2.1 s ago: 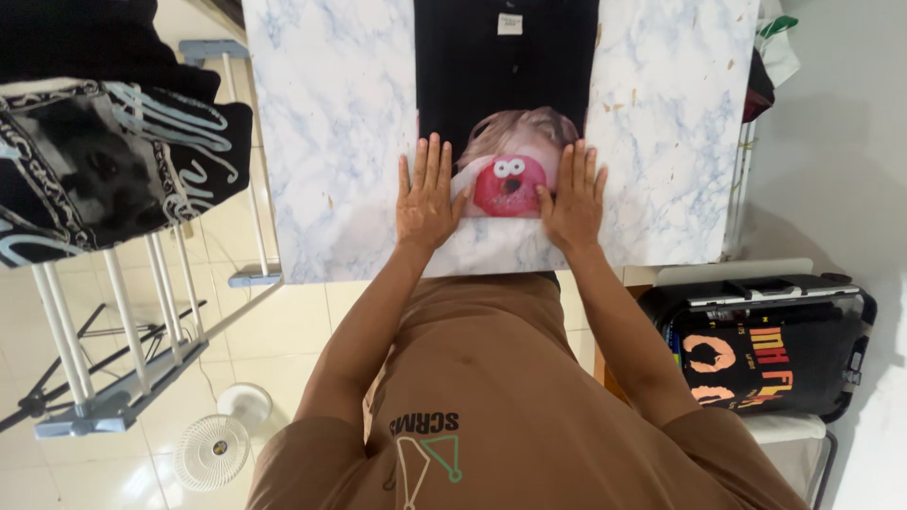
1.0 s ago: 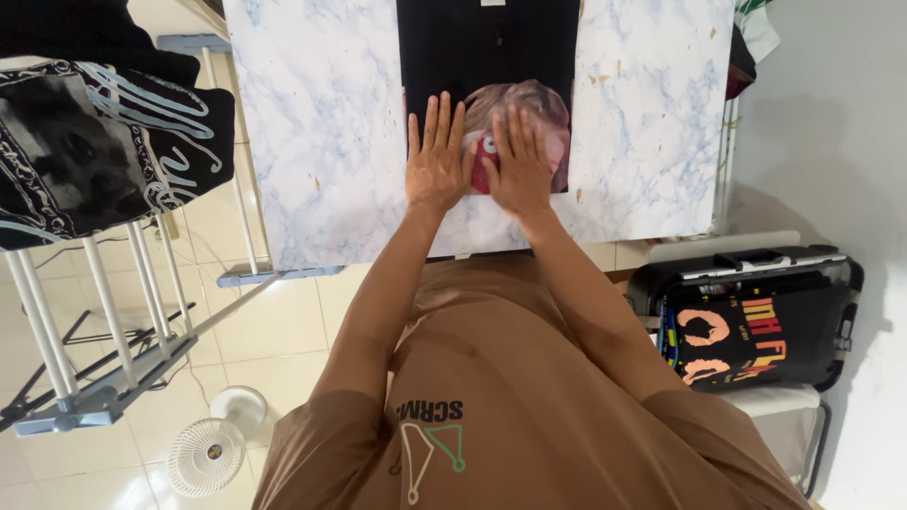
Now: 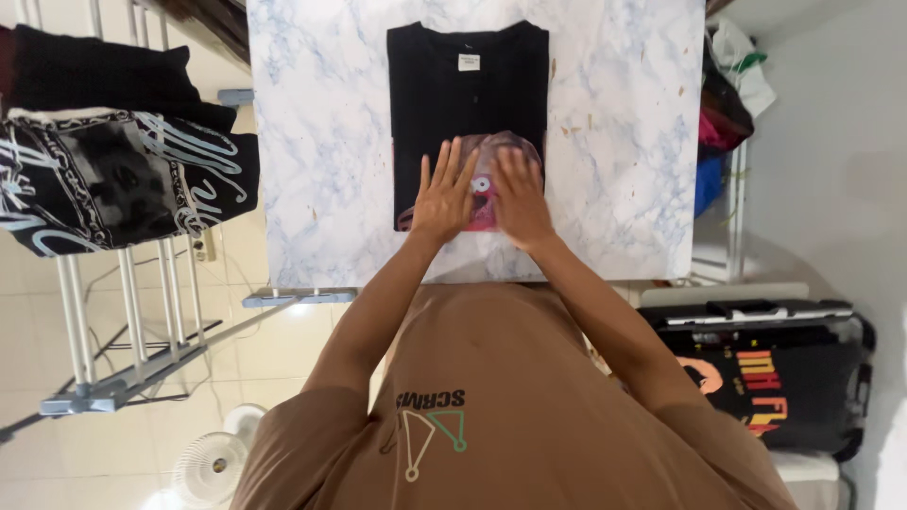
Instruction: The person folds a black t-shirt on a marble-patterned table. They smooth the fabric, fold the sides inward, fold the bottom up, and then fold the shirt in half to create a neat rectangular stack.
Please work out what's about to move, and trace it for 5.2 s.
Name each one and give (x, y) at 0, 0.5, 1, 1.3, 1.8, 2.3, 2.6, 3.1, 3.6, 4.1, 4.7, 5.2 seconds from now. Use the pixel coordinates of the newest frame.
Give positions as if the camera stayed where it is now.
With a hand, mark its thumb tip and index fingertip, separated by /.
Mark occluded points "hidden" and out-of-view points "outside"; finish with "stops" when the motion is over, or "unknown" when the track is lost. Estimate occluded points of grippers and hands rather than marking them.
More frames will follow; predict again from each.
left hand: (469, 190)/(471, 152) (476, 179)/(466, 141) (441, 185)/(413, 149) (482, 167)/(475, 129) (430, 181)/(403, 149) (498, 172)/(487, 132) (515, 145)/(501, 107) (559, 67)/(553, 38) (563, 23)/(540, 14) (568, 39)/(557, 6) (562, 31)/(547, 30) (567, 27)/(553, 20)
right hand: (492, 195)/(496, 158) (490, 199)/(504, 157) (523, 184)/(549, 145) (481, 174)/(486, 137) (537, 184)/(561, 148) (506, 169)/(520, 131) (513, 164)/(534, 127) (517, 164)/(540, 124) (521, 164)/(542, 125) (583, 68)/(589, 43) (576, 33)/(578, 32) (576, 31)/(578, 32)

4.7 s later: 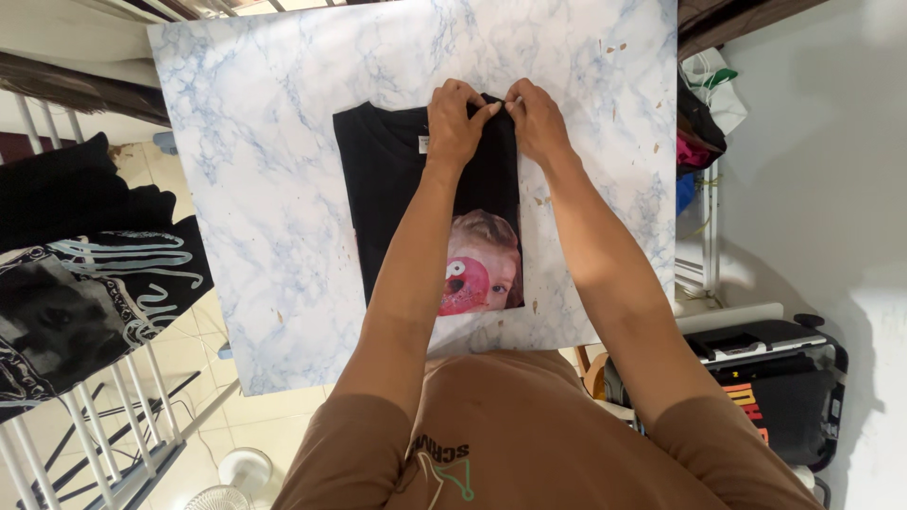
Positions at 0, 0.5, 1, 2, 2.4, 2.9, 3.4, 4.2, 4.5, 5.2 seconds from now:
left hand: (495, 106)/(479, 107) (499, 105)/(483, 99) (498, 99)/(483, 85) (474, 69)/(466, 59) (403, 147)/(380, 116) (416, 152)/(386, 119) (417, 149)/(388, 116) (433, 255)/(410, 219) (377, 270)/(346, 242) (415, 303)/(389, 267)
right hand: (511, 102)/(513, 100) (512, 99)/(513, 99) (506, 103)/(510, 98) (508, 104)/(506, 99) (503, 96)/(505, 98) (513, 88)/(528, 69) (467, 144)/(497, 100) (453, 232)/(461, 193) (472, 228)/(491, 191) (453, 302)/(468, 259)

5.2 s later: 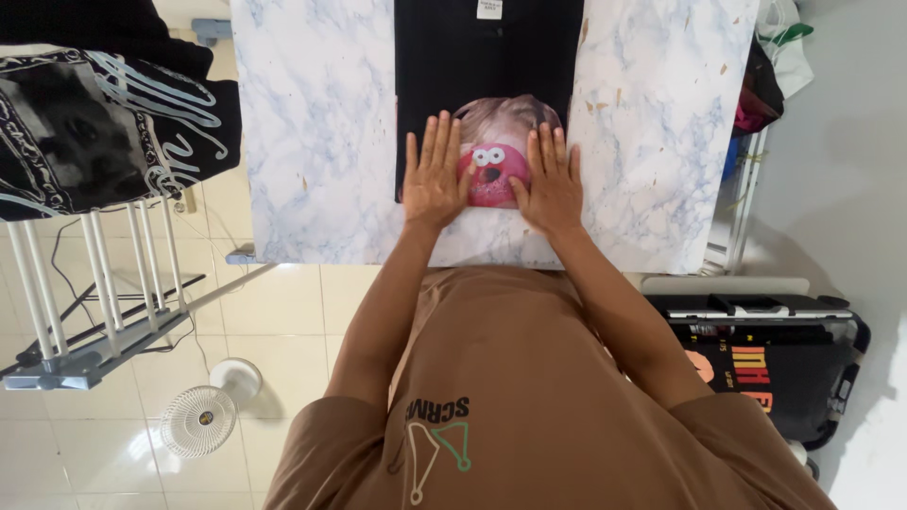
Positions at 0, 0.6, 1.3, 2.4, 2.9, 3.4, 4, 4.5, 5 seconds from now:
left hand: (474, 163)/(455, 118) (416, 161)/(389, 123) (462, 152)/(449, 106) (467, 139)/(463, 94) (424, 148)/(399, 102) (445, 133)/(433, 86) (464, 132)/(461, 87) (430, 137)/(401, 90) (441, 114)/(424, 63)
right hand: (508, 177)/(534, 130) (515, 174)/(545, 129) (466, 161)/(483, 119) (469, 142)/(484, 102) (513, 149)/(543, 112) (475, 134)/(499, 91) (470, 128)/(478, 90) (516, 122)/(547, 86) (493, 114)/(522, 76)

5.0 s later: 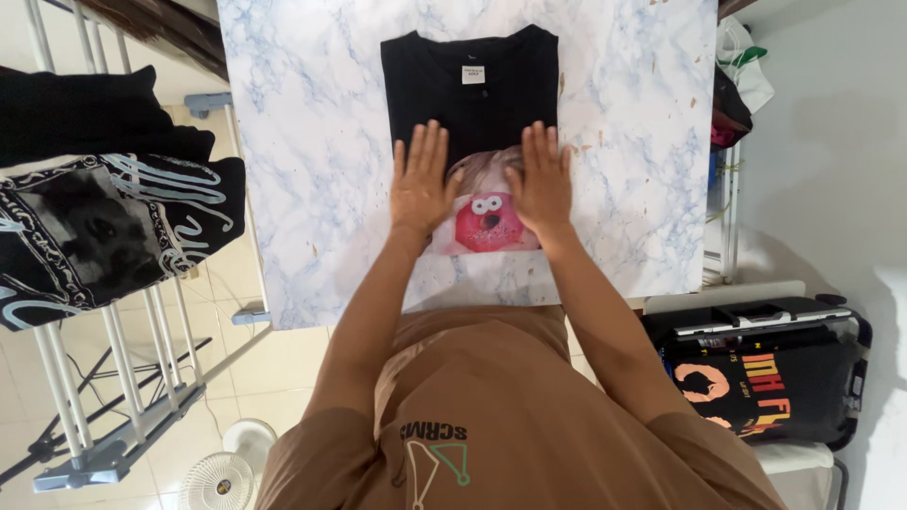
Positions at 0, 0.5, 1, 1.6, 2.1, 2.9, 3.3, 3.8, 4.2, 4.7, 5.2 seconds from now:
left hand: (459, 172)/(440, 128) (495, 155)/(489, 113) (479, 133)/(459, 93) (481, 73)/(451, 34) (461, 23)/outside (454, 187)/(432, 148) (414, 210)/(379, 180) (481, 196)/(463, 155) (450, 221)/(422, 182) (476, 182)/(471, 142) (454, 212)/(429, 170)
right hand: (507, 167)/(531, 130) (492, 153)/(505, 116) (520, 117)/(545, 78) (521, 59)/(550, 15) (522, 27)/outside (511, 189)/(533, 147) (533, 197)/(555, 160) (484, 201)/(500, 161) (514, 214)/(542, 172) (481, 181)/(498, 142) (501, 198)/(529, 155)

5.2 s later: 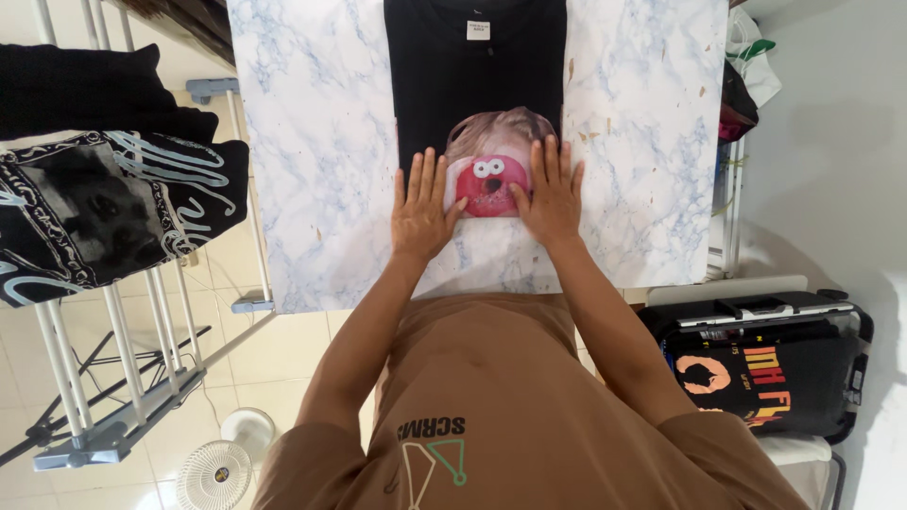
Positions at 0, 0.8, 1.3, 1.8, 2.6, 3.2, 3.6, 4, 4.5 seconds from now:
left hand: (465, 201)/(440, 157) (487, 205)/(470, 162) (475, 206)/(456, 162) (496, 170)/(483, 130) (508, 149)/(491, 107) (461, 154)/(435, 109) (493, 144)/(472, 105) (501, 144)/(492, 103) (511, 136)/(491, 98)
right hand: (511, 187)/(540, 144) (512, 194)/(530, 155) (526, 194)/(540, 157) (500, 170)/(510, 133) (523, 141)/(538, 102) (516, 146)/(547, 104) (522, 147)/(547, 108) (503, 143)/(521, 99) (535, 138)/(568, 94)

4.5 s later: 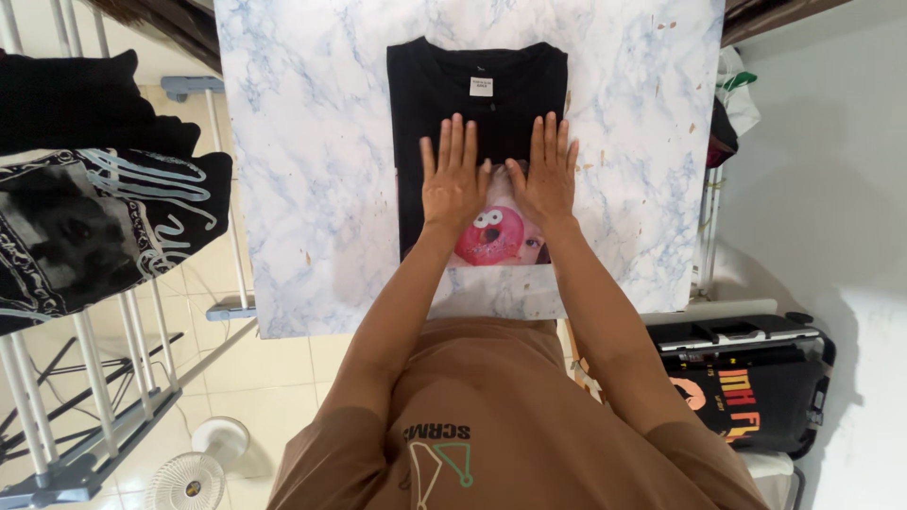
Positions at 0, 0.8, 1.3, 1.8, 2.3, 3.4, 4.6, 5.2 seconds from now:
left hand: (483, 162)/(464, 124) (469, 126)/(445, 84) (456, 84)/(443, 35) (466, 111)/(449, 66) (455, 232)/(431, 190) (433, 232)/(411, 192) (450, 169)/(426, 125) (449, 95)/(418, 51)
right hand: (509, 163)/(542, 120) (488, 135)/(516, 94) (512, 66)/(541, 23) (511, 82)/(543, 37) (511, 216)/(533, 178) (493, 226)/(518, 194) (494, 155)/(527, 120) (512, 93)/(547, 55)

